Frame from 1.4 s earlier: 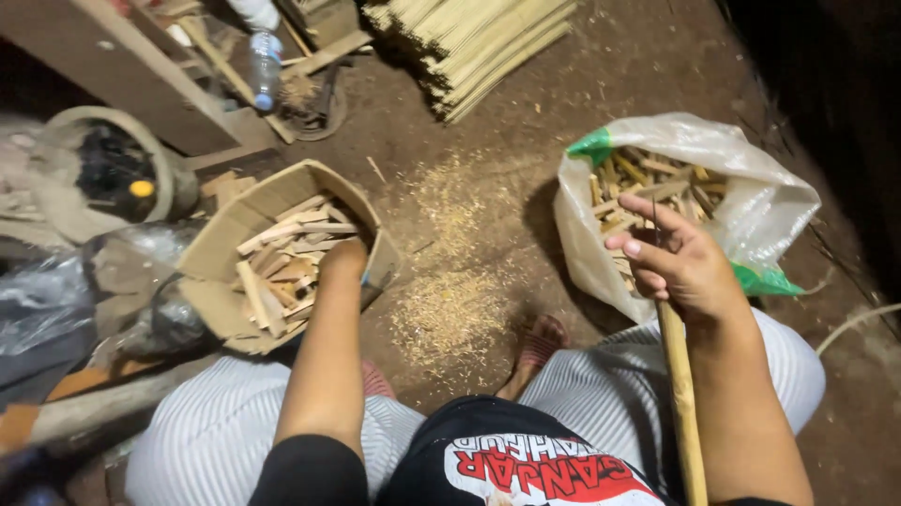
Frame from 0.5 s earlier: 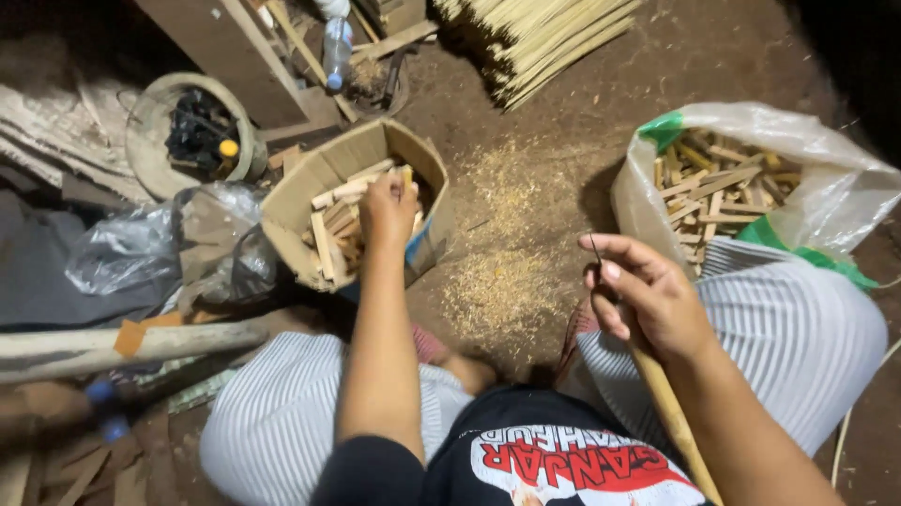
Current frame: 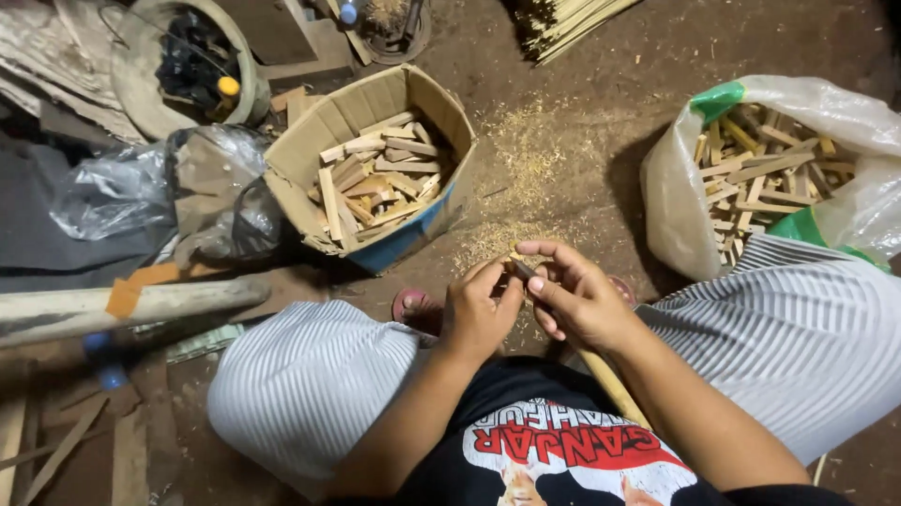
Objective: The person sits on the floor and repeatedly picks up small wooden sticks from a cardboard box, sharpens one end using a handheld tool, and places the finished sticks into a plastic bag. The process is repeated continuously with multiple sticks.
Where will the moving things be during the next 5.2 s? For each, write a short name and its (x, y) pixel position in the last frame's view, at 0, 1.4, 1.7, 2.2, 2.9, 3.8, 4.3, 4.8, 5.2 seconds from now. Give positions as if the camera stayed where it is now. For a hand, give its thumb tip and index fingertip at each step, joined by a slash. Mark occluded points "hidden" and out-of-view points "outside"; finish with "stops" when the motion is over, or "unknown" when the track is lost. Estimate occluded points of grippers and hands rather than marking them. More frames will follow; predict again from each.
carving knife with long wooden handle: (591, 361) (602, 364) (613, 358) (600, 374) (600, 372) (599, 373) (604, 370) (603, 355) (606, 362)
small yellowish wooden stick: (507, 273) (521, 279) (514, 269) (518, 280) (516, 285) (518, 284) (527, 301) (515, 287) (536, 346)
left hand: (514, 277)/(516, 270) (527, 288)/(524, 303) (516, 278)/(529, 265) (515, 283)/(515, 279) (519, 284)/(522, 287) (513, 285)/(529, 294) (514, 298)/(538, 315) (469, 262)/(496, 276) (555, 326)/(557, 300)
right hand: (534, 285)/(522, 249) (547, 295)/(530, 266) (567, 284)/(552, 250) (540, 304)/(526, 271) (545, 303)/(528, 277) (541, 306)/(524, 278) (550, 300)/(534, 274) (550, 286)/(542, 277) (546, 295)/(543, 269)

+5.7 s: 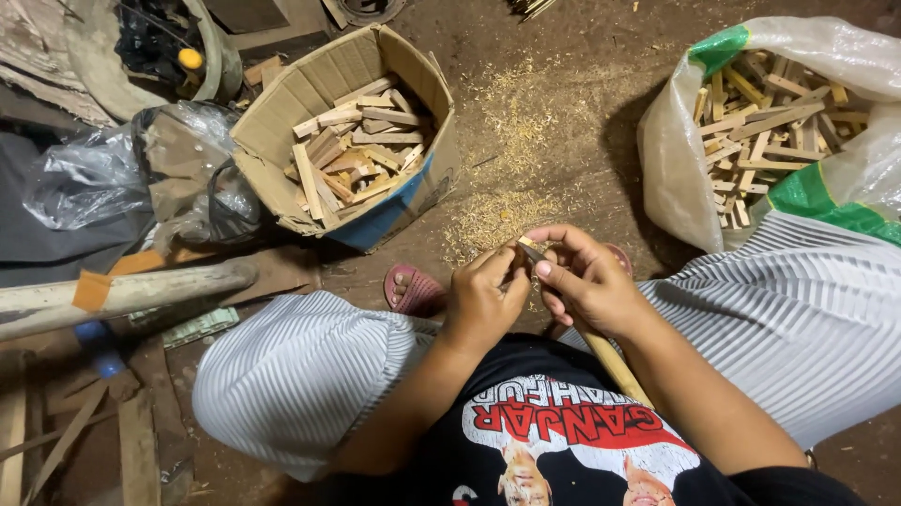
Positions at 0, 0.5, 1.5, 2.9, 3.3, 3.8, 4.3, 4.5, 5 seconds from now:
carving knife with long wooden handle: (595, 342) (594, 342) (591, 342) (588, 352) (592, 352) (622, 328) (671, 336) (795, 333) (857, 302)
small yellowish wooden stick: (518, 253) (516, 250) (509, 252) (507, 256) (510, 256) (515, 284) (592, 261) (730, 215) hidden
left hand: (517, 269)/(519, 254) (515, 270)/(516, 255) (510, 255)/(513, 252) (484, 254)/(509, 272) (486, 252)/(508, 262) (497, 254)/(518, 282) (596, 267)/(605, 235) (708, 233)/(717, 215) (380, 145)/(375, 128)
right hand: (540, 270)/(531, 238) (536, 270)/(523, 236) (539, 274)/(522, 247) (529, 282)/(510, 249) (536, 286)/(516, 251) (575, 241)/(561, 214) (610, 249)/(612, 221) (754, 205)/(777, 168) (857, 180)/(869, 124)

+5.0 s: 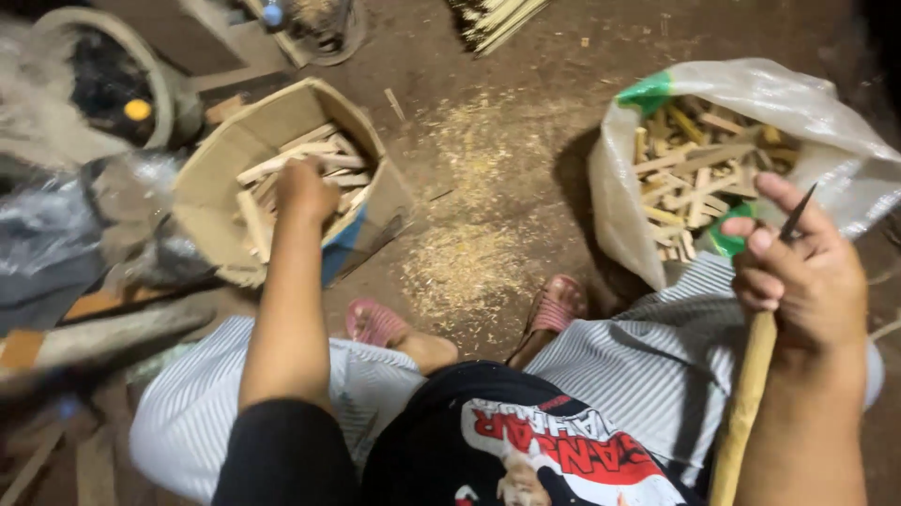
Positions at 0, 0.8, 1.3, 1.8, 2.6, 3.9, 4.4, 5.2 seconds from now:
carving knife with long wooden handle: (756, 358) (552, 414) (506, 429) (518, 417) (513, 421) (508, 424) (516, 419) (554, 402)
small pale wooden stick: hidden (251, 184) (413, 336) (434, 342) (440, 330) (442, 324) (446, 331) (442, 343)
left hand: (327, 188)/(323, 170) (276, 202)/(273, 192) (423, 336)/(414, 318) (441, 353)/(429, 338) (444, 333)/(439, 324) (437, 328)/(440, 322) (443, 336)/(443, 331) (441, 347)/(448, 337)
right hand: (750, 238)/(762, 182) (519, 343)/(498, 312) (450, 354)/(439, 312) (468, 345)/(456, 321) (460, 348)/(448, 321) (454, 352)/(440, 319) (464, 350)/(453, 312) (507, 310)/(493, 285)

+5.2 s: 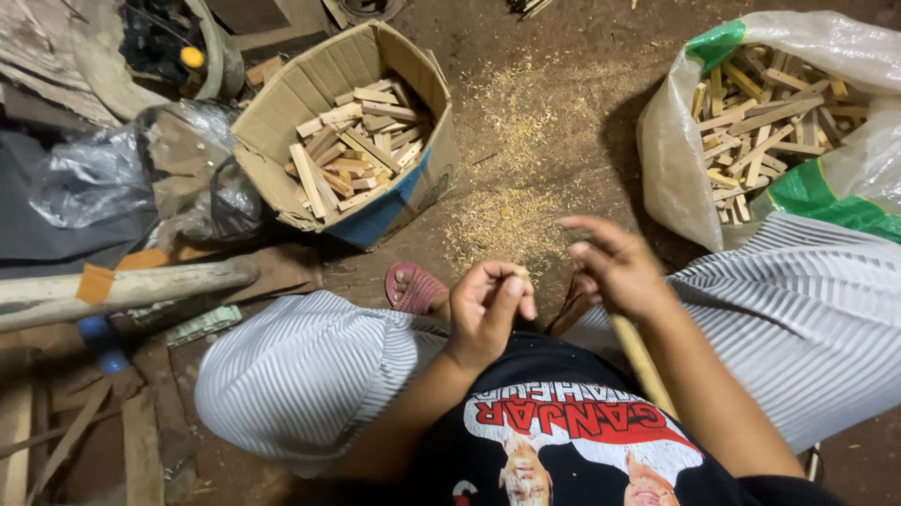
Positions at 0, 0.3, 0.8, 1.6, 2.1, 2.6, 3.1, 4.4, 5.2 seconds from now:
carving knife with long wooden handle: (628, 339) (603, 333) (602, 339) (606, 354) (639, 338) (599, 356) (610, 355) (627, 342) (639, 337)
small pale wooden stick: (520, 275) (515, 263) (535, 316) (524, 262) (518, 264) (521, 264) (527, 259) (523, 277) (565, 269)
left hand: (520, 278)/(523, 272) (474, 245)/(471, 224) (551, 298)/(550, 296) (520, 274)/(523, 268) (528, 271)/(531, 249) (525, 275)/(516, 264) (531, 269)/(525, 266) (530, 286)/(531, 277) (568, 276)/(570, 248)
right hand: (578, 249)/(563, 225) (561, 268)/(543, 247) (539, 263)/(534, 242) (548, 282)/(536, 249) (602, 259)/(589, 227) (546, 290)/(530, 256) (557, 282)/(540, 251) (584, 258)/(574, 230) (574, 261)/(574, 224)

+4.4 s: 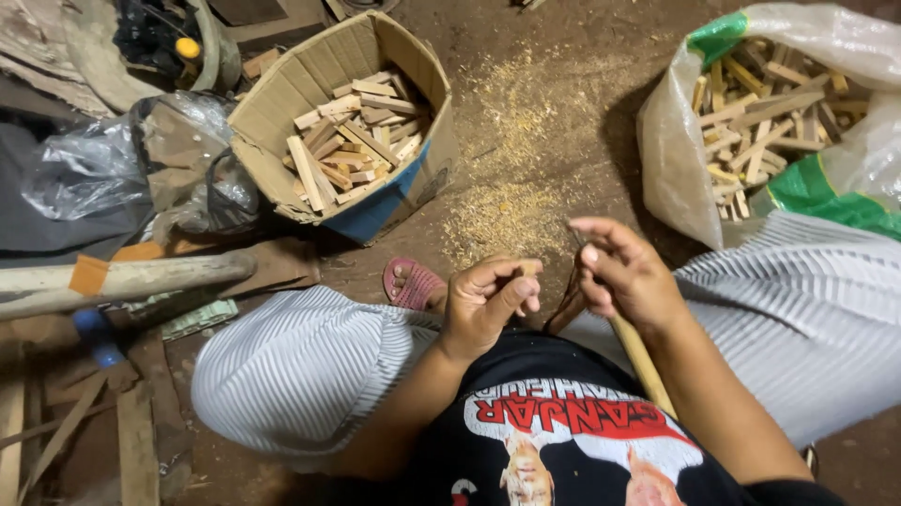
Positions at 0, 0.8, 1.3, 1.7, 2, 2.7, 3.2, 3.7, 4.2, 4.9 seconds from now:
carving knife with long wooden handle: (629, 339) (641, 333) (900, 256) (760, 317) (718, 322) (577, 347) (614, 321) (580, 343) (595, 329) (588, 326)
small pale wooden stick: (525, 271) (567, 265) hidden hidden hidden hidden hidden hidden hidden hidden
small pale wooden stick: hidden hidden hidden hidden (346, 53) (483, 249) (493, 252) (495, 252) (499, 251) (502, 269)
left hand: (532, 281)/(533, 272) (571, 271)/(573, 244) (502, 65)/(503, 48) (384, 143)/(375, 120) (350, 74)/(348, 67) (495, 262)/(484, 234) (499, 262)/(497, 243) (495, 258)/(492, 257) (482, 247)/(498, 238) (501, 264)/(509, 265)
right hand: (587, 254)/(577, 225) (577, 257)/(577, 220) outside (691, 212)/(687, 156) (679, 225)/(665, 184) (511, 273)/(497, 236) (564, 236)/(549, 210) (517, 275)/(498, 243) (547, 253)/(532, 219) (535, 249)/(518, 226)

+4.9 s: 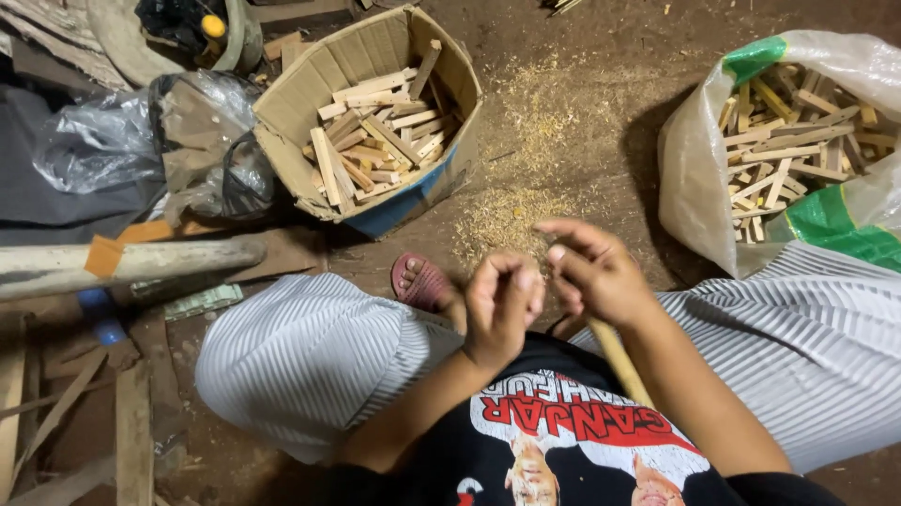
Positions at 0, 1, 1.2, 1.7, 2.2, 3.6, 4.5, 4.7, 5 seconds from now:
small pale wooden stick: (524, 274) (528, 251) (525, 260) (510, 260) (531, 259) (526, 248) (520, 241) (525, 248) (526, 248)
left hand: (524, 269)/(531, 270) (509, 248)/(531, 256) (509, 252)/(531, 271) (468, 240)/(507, 248) (535, 273)/(538, 229) (523, 255)/(522, 250) (506, 245)/(524, 237) (519, 254)/(526, 248) (516, 256)/(520, 255)
right hand: (556, 255)/(540, 231) (551, 278)/(536, 241) (559, 262)/(541, 236) (545, 258)/(537, 249) (574, 256)/(563, 225) (551, 281)/(537, 242) (550, 272)/(536, 231) (545, 274)/(532, 237) (547, 275)/(531, 240)

